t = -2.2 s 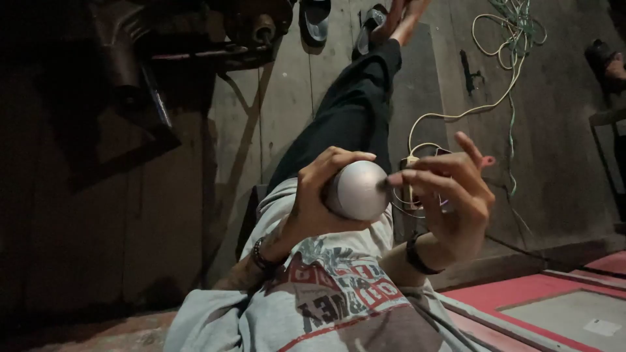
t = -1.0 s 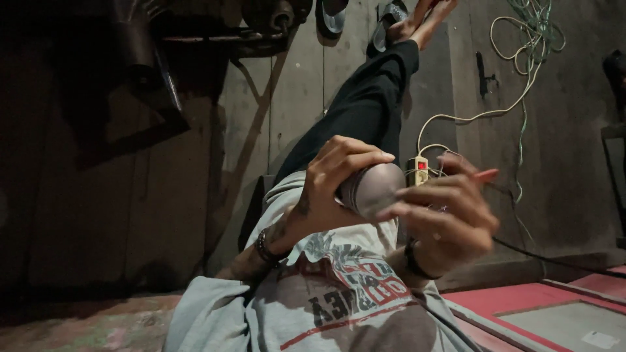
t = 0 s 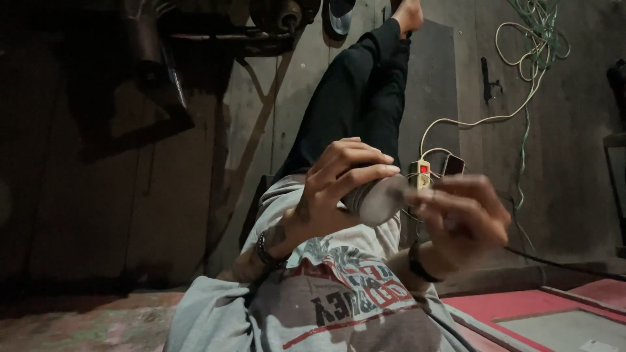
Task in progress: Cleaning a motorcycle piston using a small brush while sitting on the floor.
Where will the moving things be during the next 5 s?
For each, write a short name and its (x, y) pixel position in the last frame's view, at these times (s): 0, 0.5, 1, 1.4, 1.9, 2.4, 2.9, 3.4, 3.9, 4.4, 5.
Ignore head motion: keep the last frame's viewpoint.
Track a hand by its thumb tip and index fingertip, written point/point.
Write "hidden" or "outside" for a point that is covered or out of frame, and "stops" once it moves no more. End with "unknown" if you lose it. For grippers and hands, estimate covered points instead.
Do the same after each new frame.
silver metal piston: (377, 198) (374, 191) (370, 195) (368, 192) (364, 188) (362, 192) (368, 197) stops
small red-handled brush: (438, 198) (434, 219) (439, 198) (437, 197) (421, 211) (430, 193) (442, 195) (437, 205) (430, 204) (436, 208) (425, 207)
left hand: (390, 198)/(393, 170) (387, 216)/(389, 159) (359, 170)/(390, 143) (356, 170)/(388, 146) (348, 163)/(384, 147) (346, 166)/(384, 152) (352, 174)/(391, 159) (355, 180)/(394, 161) stops
right hand: (419, 204)/(427, 193) (410, 229)/(413, 222) (409, 203)/(425, 193) (407, 201)/(426, 192) (393, 225)/(398, 219) (402, 198)/(417, 189) (415, 200)/(431, 186) (418, 208)/(429, 200) (397, 211)/(416, 200) (410, 216)/(427, 204) (400, 213)/(415, 203)

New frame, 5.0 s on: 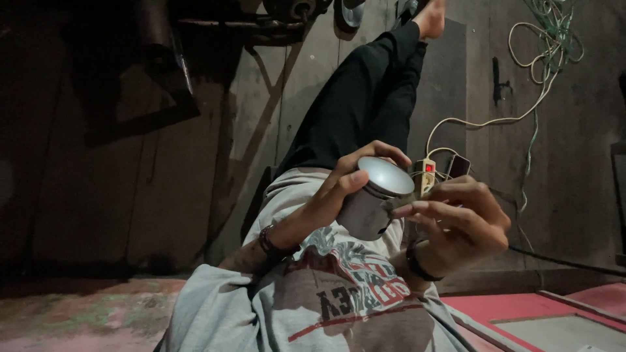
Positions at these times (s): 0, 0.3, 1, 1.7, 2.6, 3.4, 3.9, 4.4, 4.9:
silver metal piston: (375, 198) (373, 199) (385, 184) (385, 165) (383, 169) (396, 208) (374, 191) (387, 198) (394, 213)
small red-handled brush: (433, 208) (450, 201) (453, 197) (437, 186) (445, 182) (445, 177) (467, 202) (469, 198) (474, 209)
left hand: (363, 176)/(401, 162) (359, 179)/(403, 165) (380, 180)/(394, 120) (390, 201)/(374, 121) (382, 191)/(390, 155) (387, 235)/(392, 194) (375, 228)/(362, 165) (385, 235)/(377, 173) (383, 249)/(385, 185)
right hand: (408, 213)/(423, 203) (433, 208)/(443, 196) (427, 201)/(443, 192) (412, 189)/(426, 177) (422, 173)/(438, 169) (439, 188)/(439, 167) (454, 209)/(468, 193) (449, 203)/(464, 189) (457, 220)/(475, 204)

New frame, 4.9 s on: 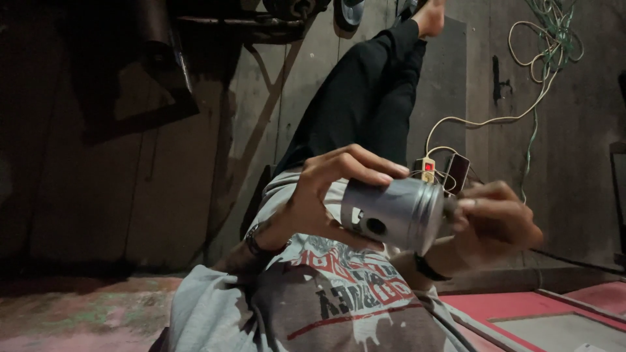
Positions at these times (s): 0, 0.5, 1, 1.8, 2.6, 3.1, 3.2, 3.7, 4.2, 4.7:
silver metal piston: (393, 214) (389, 205) (399, 213) (388, 196) (367, 204) (364, 200) (370, 205) (375, 194) (368, 193) (378, 184)
small red-handled brush: (472, 210) (469, 217) (476, 210) (454, 233) (447, 205) (443, 224) (427, 226) (412, 221) (409, 221) (411, 212)
left hand: (382, 250)/(384, 187) (383, 241)/(381, 180) (388, 245)/(393, 192) (381, 235)/(373, 167) (358, 243)/(360, 172) (362, 246)/(363, 151) (361, 247)/(364, 150) (364, 209)/(366, 122) (356, 181)/(373, 123) (366, 166)/(383, 147)
right hand: (455, 221)/(473, 205) (455, 217)/(467, 212) (462, 212)/(475, 200) (427, 228)/(439, 221) (429, 213)/(444, 199) (426, 224)/(434, 221) (395, 238)/(405, 229) (391, 232)/(401, 230) (380, 236)/(402, 226) (390, 219)/(405, 214)

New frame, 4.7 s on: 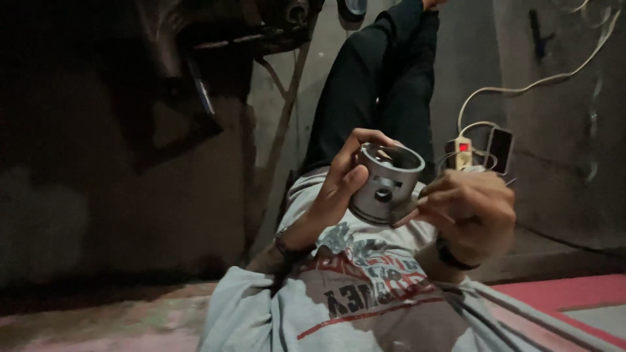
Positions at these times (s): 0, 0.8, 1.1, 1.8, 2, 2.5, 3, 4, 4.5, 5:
silver metal piston: (385, 184) (422, 190) (435, 186) (422, 182) (422, 187) (423, 182) (414, 183) (408, 177) (412, 181) (405, 175)
small red-handled brush: (430, 205) (495, 176) (481, 189) (482, 187) (488, 190) (524, 167) (543, 185) (503, 245) (498, 255) (487, 253)
left hand: (367, 168)/(387, 143) (408, 175)/(420, 150) (426, 207)/(421, 164) (423, 223)/(411, 143) (425, 226)/(413, 146) (425, 207)/(413, 162) (422, 210)/(405, 148) (399, 204)/(407, 202) (407, 205)/(412, 202) (405, 199)/(408, 194)
right hand: (410, 216)/(424, 208) (456, 215)/(471, 191) (448, 238)/(460, 211) (444, 222)/(463, 208) (455, 228)/(472, 209) (518, 173)/(532, 178) (543, 190)/(546, 158) (475, 262)/(476, 235) (443, 247)/(443, 220) (467, 252)/(466, 249)

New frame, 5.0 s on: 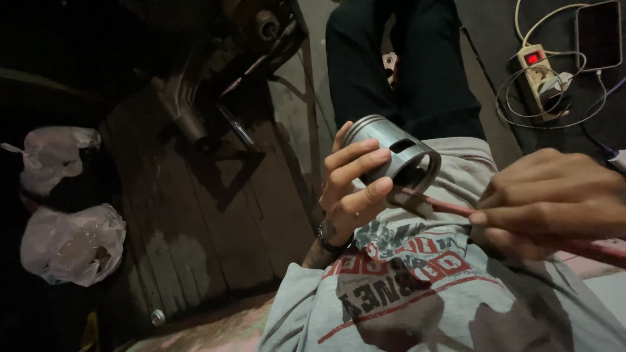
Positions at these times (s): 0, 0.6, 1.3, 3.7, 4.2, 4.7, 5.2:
silver metal piston: (391, 157) (391, 156) (413, 162) (369, 165) (343, 182) (363, 163) (390, 165)
small red-handled brush: (509, 223) (502, 202) (538, 192) (526, 150) (449, 188) (447, 200) (461, 195)
left hand: (407, 178)/(390, 182) (412, 175)/(368, 153) (421, 179)/(401, 158) (395, 185)/(341, 148) (301, 185)/(343, 121) (339, 179)/(383, 141) (346, 153)/(417, 144)
right hand: (484, 225)/(478, 224) (493, 233)/(487, 209) (463, 200)/(471, 171) (579, 162)/(567, 132) (451, 212)/(440, 193) (456, 214)/(450, 214) (489, 187)/(468, 201)

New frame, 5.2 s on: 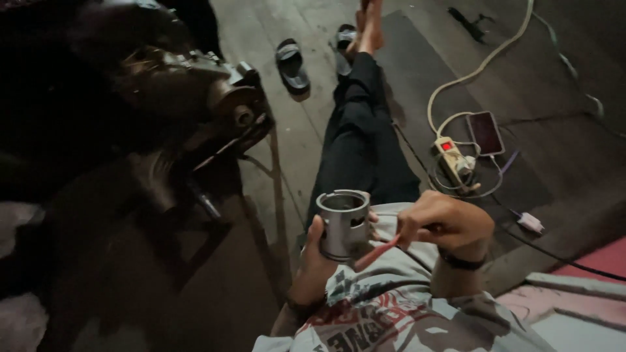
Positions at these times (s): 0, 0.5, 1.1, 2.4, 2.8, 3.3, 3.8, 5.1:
silver metal piston: (344, 225) (338, 227) (339, 228) (326, 229) (331, 228) (330, 228) (345, 232) (351, 240)
small red-handled brush: (399, 240) (399, 225) (399, 223) (375, 246) (390, 221) (393, 228) (399, 241) (397, 257)
left hand: (307, 215)/(364, 207) (313, 217)/(357, 201) (312, 221)/(358, 200) (300, 231)/(335, 201) (305, 232)/(333, 200) (306, 230)/(331, 202) (318, 229)/(346, 208) (323, 230)/(363, 213)
right hand: (416, 230)/(405, 245) (408, 230)/(409, 237) (410, 230)/(408, 236) (388, 252)/(382, 257) (399, 238)/(394, 240) (412, 237)/(405, 240) (419, 243)/(411, 250) (416, 254)/(413, 256)

